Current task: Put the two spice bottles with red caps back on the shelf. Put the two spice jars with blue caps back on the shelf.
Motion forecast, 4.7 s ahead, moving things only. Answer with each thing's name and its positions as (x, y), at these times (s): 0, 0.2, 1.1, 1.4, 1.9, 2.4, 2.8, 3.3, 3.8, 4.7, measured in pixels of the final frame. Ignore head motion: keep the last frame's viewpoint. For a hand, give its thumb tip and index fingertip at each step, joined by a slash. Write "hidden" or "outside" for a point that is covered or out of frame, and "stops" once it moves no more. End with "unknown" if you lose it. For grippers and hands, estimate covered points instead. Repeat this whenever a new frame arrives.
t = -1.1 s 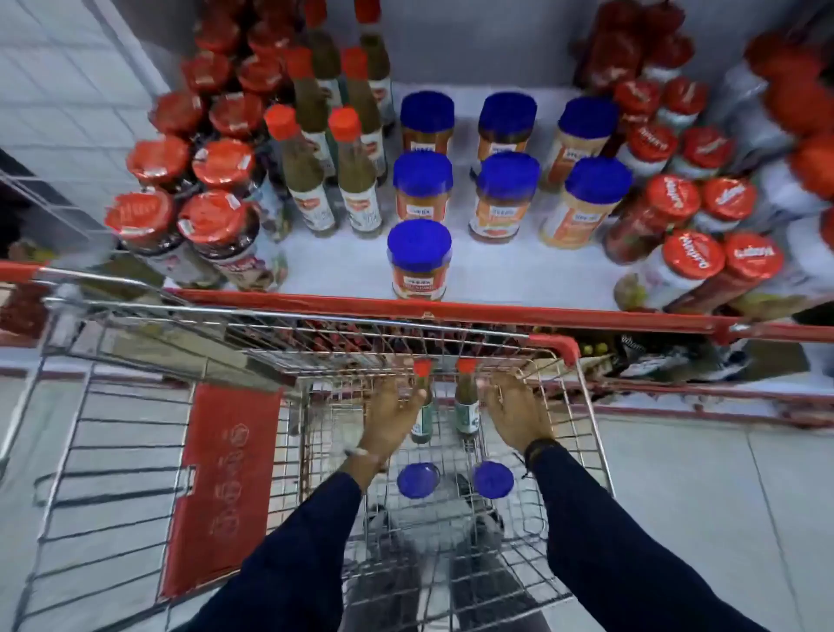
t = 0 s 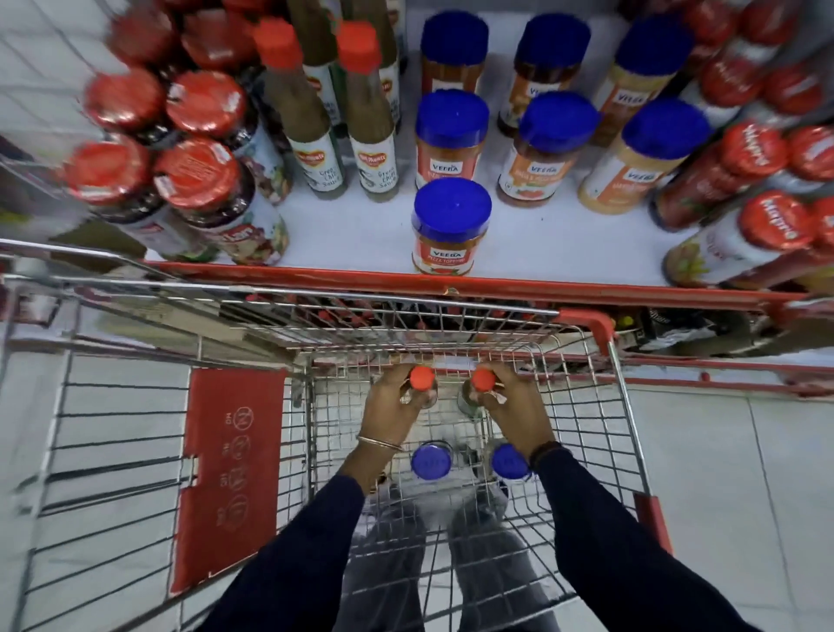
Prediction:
green sauce bottle with red cap: (422, 390) (392, 381) (281, 210) (288, 207) (295, 202) stops
green sauce bottle with red cap: (476, 392) (467, 384) (363, 205) (360, 207) (370, 203) stops
blue-capped jar with green label: (431, 461) (431, 461) (431, 461) (431, 461) (431, 461) (438, 460) (439, 462) (474, 416) (583, 255) (584, 233)
blue-capped jar with orange label: (507, 461) (507, 461) (507, 461) (507, 461) (507, 461) (504, 460) (505, 460) (565, 425) (726, 248) (653, 238)
left hand: (434, 394)/(426, 374) (410, 387)/(399, 354) (292, 196)/(254, 126) (288, 192)/(252, 111) (348, 305)/(328, 261) (453, 475)/(436, 421) (432, 483)/(436, 445) (482, 453)/(475, 389) (600, 302)/(603, 198) (580, 242)/(598, 178)
right hand: (474, 397)/(475, 370) (462, 390)/(470, 355) (341, 180)/(359, 113) (337, 186)/(351, 127) (410, 290)/(438, 232) (500, 479)/(506, 432) (518, 484)/(510, 446) (560, 457)/(567, 410) (701, 282)/(741, 217) (677, 257)/(681, 180)

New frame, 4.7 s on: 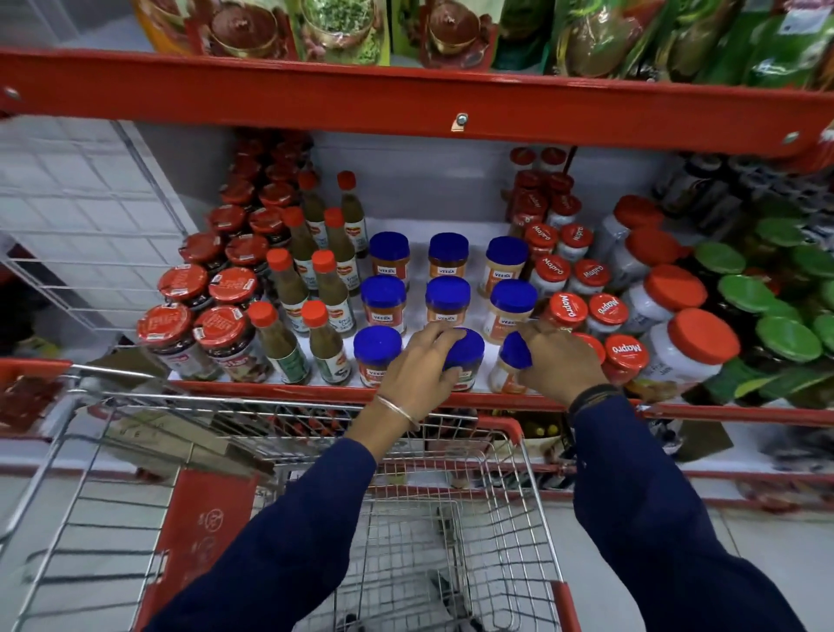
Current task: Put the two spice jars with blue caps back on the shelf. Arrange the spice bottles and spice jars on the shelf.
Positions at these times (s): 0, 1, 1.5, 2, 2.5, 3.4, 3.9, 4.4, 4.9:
left hand: (455, 365)/(461, 327) (273, 334)/(271, 296) (275, 337)/(268, 294) (275, 339)/(270, 290) (287, 369)/(268, 331) (413, 362)/(423, 348) (420, 371)/(435, 362) (484, 358)/(495, 353) (504, 364)/(496, 353)
right hand: (519, 374)/(517, 327) (305, 342)/(313, 311) (299, 339)/(313, 314) (304, 339)/(320, 315) (383, 386)/(397, 362) (489, 375)/(469, 357) (502, 381)/(475, 371) (567, 375)/(542, 358) (570, 379)/(537, 364)

